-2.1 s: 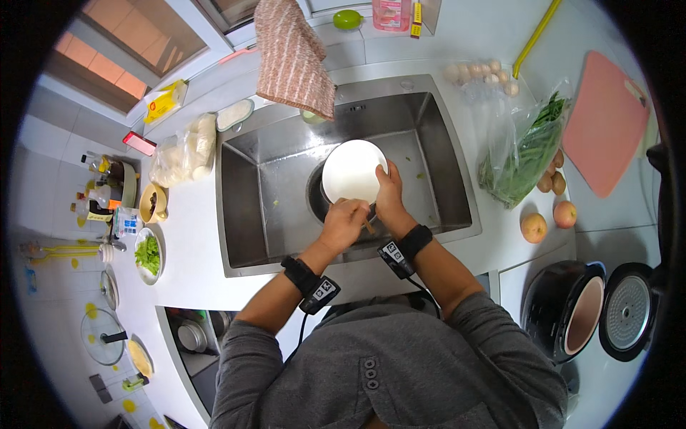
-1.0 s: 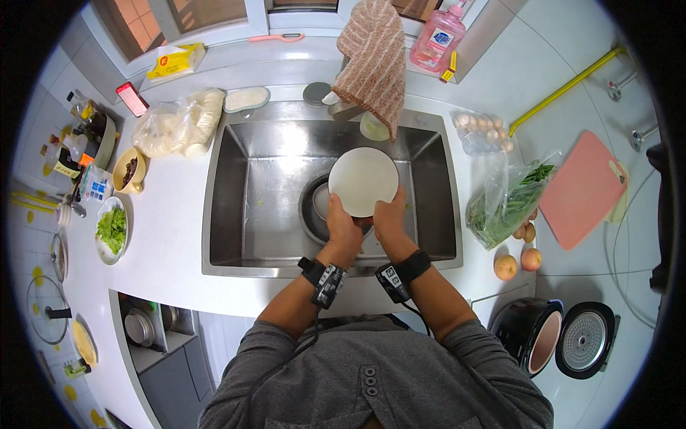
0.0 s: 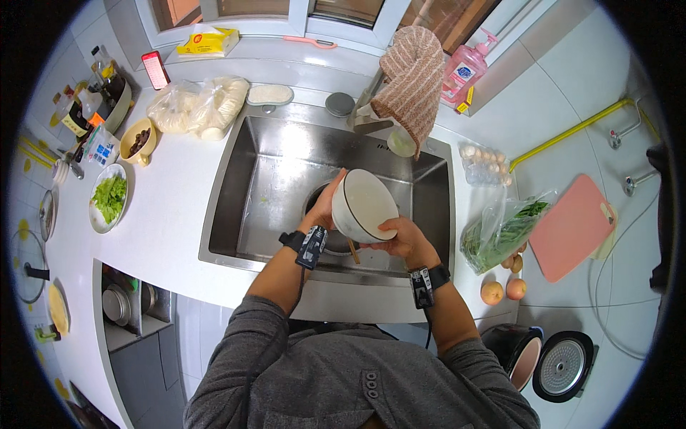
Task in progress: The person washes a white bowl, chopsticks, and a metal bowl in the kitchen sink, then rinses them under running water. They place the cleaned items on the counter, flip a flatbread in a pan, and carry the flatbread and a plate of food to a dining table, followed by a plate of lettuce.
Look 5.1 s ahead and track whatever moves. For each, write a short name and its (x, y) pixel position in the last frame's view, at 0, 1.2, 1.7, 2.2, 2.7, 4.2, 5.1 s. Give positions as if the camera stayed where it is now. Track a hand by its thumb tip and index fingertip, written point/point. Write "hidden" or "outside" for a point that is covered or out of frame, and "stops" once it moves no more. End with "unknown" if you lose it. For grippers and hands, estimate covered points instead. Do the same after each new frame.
white ceramic bowl with dark rim: (366, 206) (371, 204) (377, 207) (366, 223) (364, 187) (355, 213) (346, 208)
left hand: (341, 167)/(365, 177) (341, 173)/(359, 174) (347, 185)/(361, 182) (358, 171)/(386, 185) (340, 186)/(367, 178) (337, 195)/(342, 195) (331, 193)/(331, 186)
right hand: (382, 225)/(368, 216) (399, 212)/(396, 199) (404, 210)/(405, 200) (385, 221)/(376, 216) (379, 201)/(374, 195) (378, 210)/(383, 204) (346, 220)/(344, 218)

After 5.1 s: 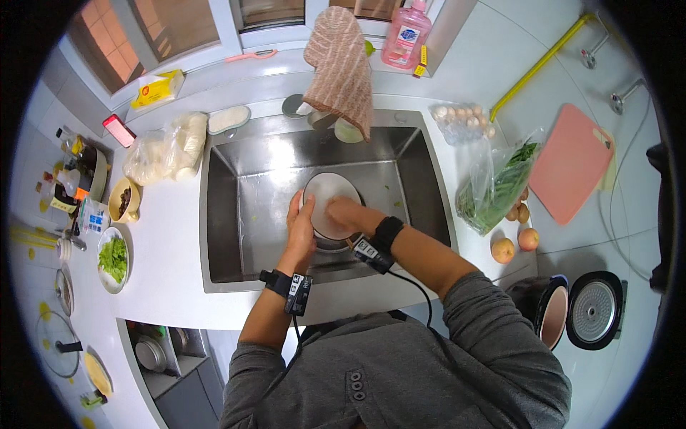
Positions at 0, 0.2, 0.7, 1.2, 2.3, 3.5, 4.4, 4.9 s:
white ceramic bowl with dark rim: (330, 205) (325, 203) (323, 193) (338, 214) (330, 201) (340, 217) (324, 203) (323, 189)
left hand: (308, 196)/(308, 189) (301, 199)/(304, 193) (313, 219)/(315, 205) (324, 223)/(327, 216) (313, 218)/(310, 208) (311, 205)/(319, 203) (320, 200)/(302, 187) (331, 209)/(324, 175)
right hand: (335, 217)/(333, 215) (322, 225)/(318, 223) (357, 193)/(364, 170) (358, 166)/(328, 179) (358, 189)/(342, 184) (318, 233)/(313, 227) (322, 221)/(318, 217) (356, 213)/(357, 209)

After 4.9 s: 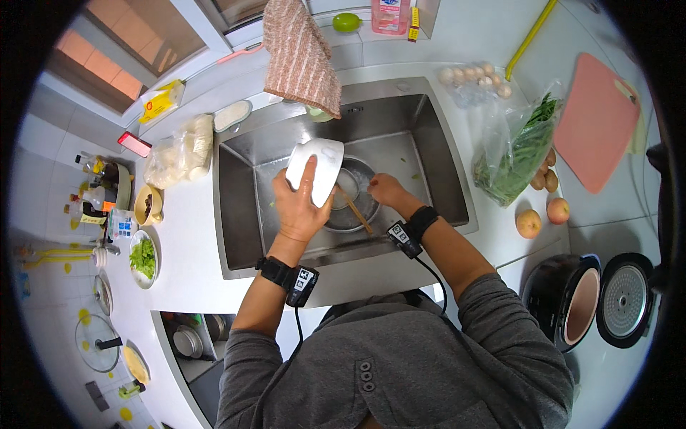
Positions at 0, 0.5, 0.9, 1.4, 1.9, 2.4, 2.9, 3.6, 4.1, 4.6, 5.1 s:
white ceramic bowl with dark rim: (316, 171) (231, 199) (185, 230) stops
pair of wooden chopsticks: (355, 209) (355, 209) (345, 200) (350, 193) (313, 207) (320, 206) (317, 205) (297, 208) (326, 195) (321, 219) (317, 201)
left hand: (329, 190)/(311, 158) (215, 217)/(226, 209) (184, 248)/(193, 239) (183, 246)/(190, 240) (313, 217)/(323, 226) (319, 226)/(325, 234) (321, 225)/(322, 231) (305, 243)/(308, 250) (324, 223)/(329, 231) (314, 247)/(317, 258) (320, 228)/(323, 233)
right hand: (369, 190)/(372, 185) (366, 204)/(368, 201) (350, 202)/(360, 208) (353, 191)/(352, 197) (324, 205)/(320, 211) (335, 193)/(331, 199) (337, 195)/(332, 198) (345, 185)/(343, 190) (336, 189)/(330, 199) (336, 188)/(339, 193) (334, 198)/(336, 202)

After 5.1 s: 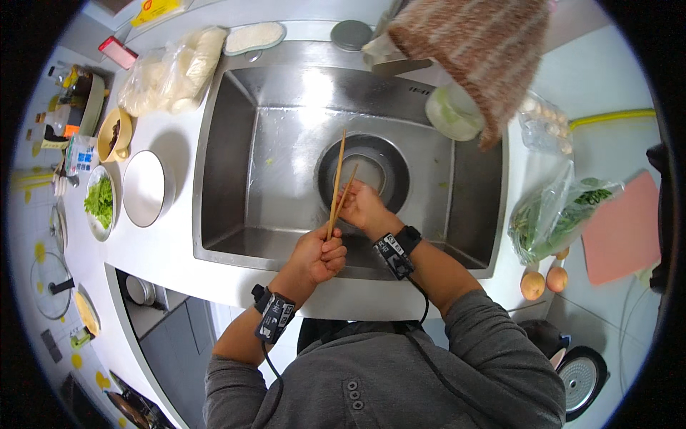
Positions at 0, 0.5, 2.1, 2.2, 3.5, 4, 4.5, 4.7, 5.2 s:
pair of wooden chopsticks: (339, 191) (338, 217) (312, 230) (310, 226) (357, 204) (360, 185) (352, 200) (365, 193) (337, 222)
left hand: (331, 222)/(335, 233) (326, 258)/(325, 271) (291, 267)/(292, 286) (291, 263)/(293, 282) (342, 249)/(338, 268) (341, 223)/(336, 252) (327, 240)/(330, 265) (342, 230)/(341, 253) (311, 257)/(308, 277)
right hand: (349, 179)/(350, 186) (353, 168)/(358, 174) (354, 161)/(352, 167) (354, 163)/(353, 169) (389, 152)/(379, 165) (361, 168)/(346, 189) (393, 159)/(372, 166) (372, 167)/(346, 183) (398, 146)/(386, 151)

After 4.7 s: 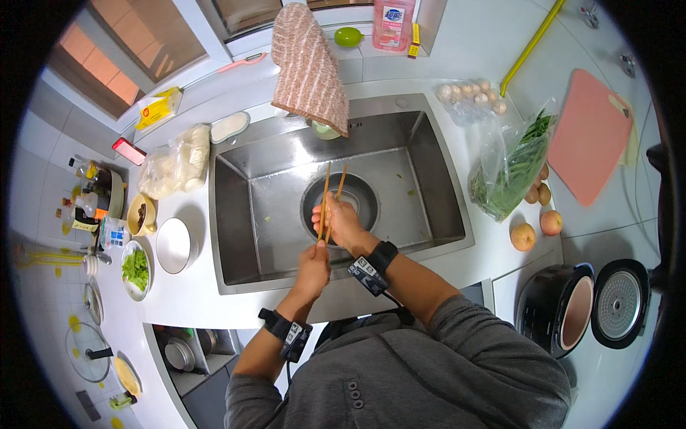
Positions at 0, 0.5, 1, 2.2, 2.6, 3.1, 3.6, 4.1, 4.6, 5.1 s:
pair of wooden chopsticks: (328, 208) (311, 230) (280, 221) (337, 240) (179, 264) (180, 270) stops
left hand: (322, 241)/(326, 259) (303, 266)/(305, 283) (284, 256)/(290, 267) (316, 272)/(316, 287) (188, 298)/(196, 305) (167, 300)/(190, 296) (241, 273)/(255, 275) (324, 224)/(308, 206) (335, 226)/(316, 203) (328, 227)/(312, 200)
right hand: (330, 190)/(317, 209) (355, 173)/(348, 180) (343, 208)/(346, 211) (347, 188)/(346, 187) (359, 204)/(362, 204) (368, 216)/(370, 212) (360, 209)/(359, 215) (353, 190)/(352, 186) (331, 203)/(328, 199) (327, 194)/(326, 196)

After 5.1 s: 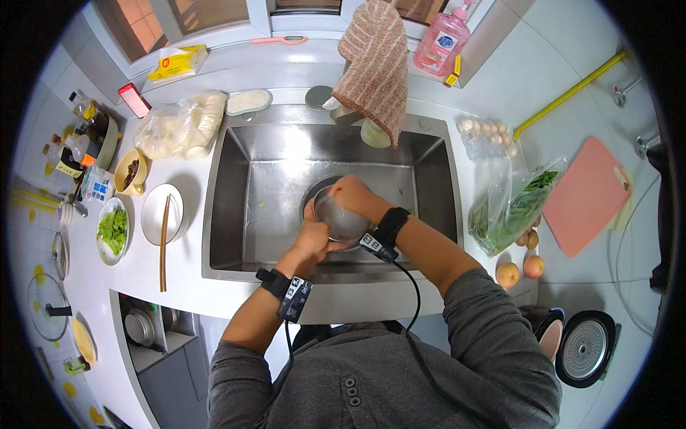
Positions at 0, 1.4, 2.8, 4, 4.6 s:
small metal bowl: (342, 213) (339, 205) (344, 192) (349, 211) (348, 207)
left hand: (332, 230)/(318, 199) (326, 224)/(311, 193) (349, 226)/(355, 205) (327, 230)/(333, 223) (346, 239)/(341, 232)
right hand: (335, 196)/(332, 197) (358, 212)/(364, 210) (368, 190)/(358, 188) (368, 203)/(361, 197) (368, 201)/(362, 193)

